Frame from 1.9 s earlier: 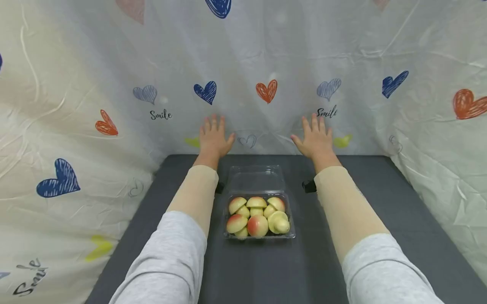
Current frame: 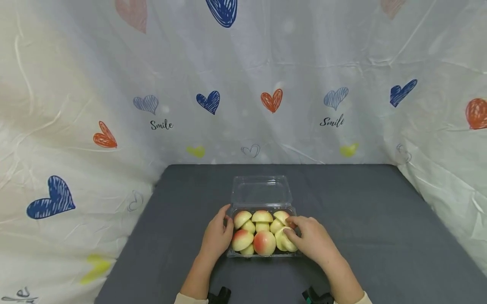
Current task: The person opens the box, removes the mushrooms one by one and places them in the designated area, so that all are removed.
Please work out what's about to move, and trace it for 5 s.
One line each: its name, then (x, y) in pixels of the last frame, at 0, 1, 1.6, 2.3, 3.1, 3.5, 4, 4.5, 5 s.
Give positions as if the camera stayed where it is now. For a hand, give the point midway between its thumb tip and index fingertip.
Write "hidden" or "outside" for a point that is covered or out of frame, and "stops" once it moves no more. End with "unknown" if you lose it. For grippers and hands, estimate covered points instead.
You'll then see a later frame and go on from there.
yellow toy mushroom with red-tinted cap: (285, 240) (284, 238) (289, 230) (301, 216) (313, 209) stops
right hand: (283, 227) (283, 237) (288, 229) (299, 213) (313, 205) (317, 208) stops

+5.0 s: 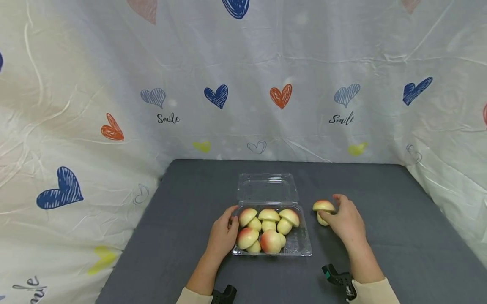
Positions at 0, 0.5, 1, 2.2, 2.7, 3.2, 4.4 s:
yellow toy mushroom with red-tinted cap: (288, 220) (288, 220) (288, 220) (287, 219) (287, 218) (287, 216) (319, 206)
right hand: (327, 205) (314, 205) (296, 214) (286, 217) (290, 215) (292, 210) (324, 201)

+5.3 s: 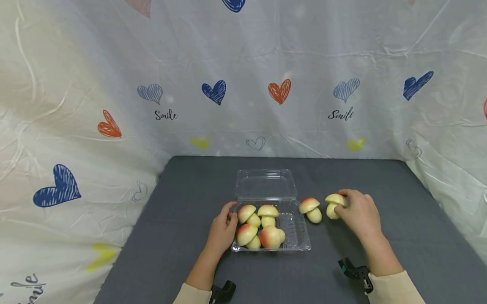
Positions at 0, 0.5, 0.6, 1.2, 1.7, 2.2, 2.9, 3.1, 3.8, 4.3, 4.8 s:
right hand: (338, 200) (336, 202) (336, 202) (335, 202) (328, 194) (306, 202) (283, 221) (279, 226) (270, 237) stops

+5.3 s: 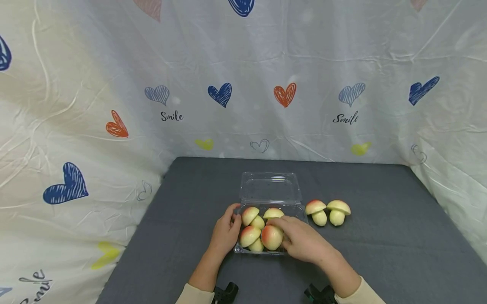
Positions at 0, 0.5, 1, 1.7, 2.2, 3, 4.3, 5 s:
yellow toy mushroom with red-tinted cap: (272, 237) (274, 229) (289, 215) (306, 203) (320, 196) (334, 194) (359, 202) (366, 210)
right hand: (273, 233) (274, 227) (289, 215) (305, 202) (320, 196) (334, 193) (363, 198) (370, 205)

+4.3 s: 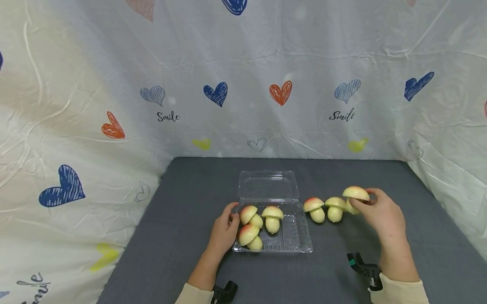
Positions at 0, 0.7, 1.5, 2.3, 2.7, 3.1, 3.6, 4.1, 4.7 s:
yellow toy mushroom with red-tinted cap: (355, 198) (362, 206) (360, 209) stops
right hand: (360, 194) (367, 201) (365, 207) (366, 205) (367, 200) (354, 199) (334, 196) (315, 201) (295, 209)

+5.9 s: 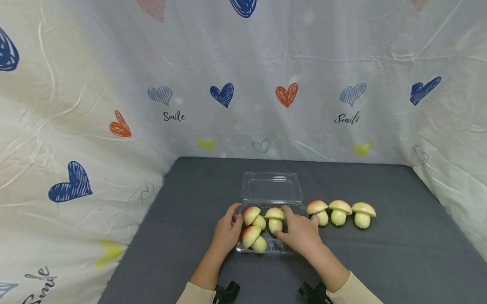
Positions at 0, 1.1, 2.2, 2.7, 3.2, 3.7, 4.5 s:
yellow toy mushroom with red-tinted cap: (275, 220) (276, 220) (276, 217) (278, 217) (285, 214) (293, 212) (310, 210)
right hand: (277, 220) (274, 219) (276, 216) (277, 215) (285, 213) (294, 212) (311, 211)

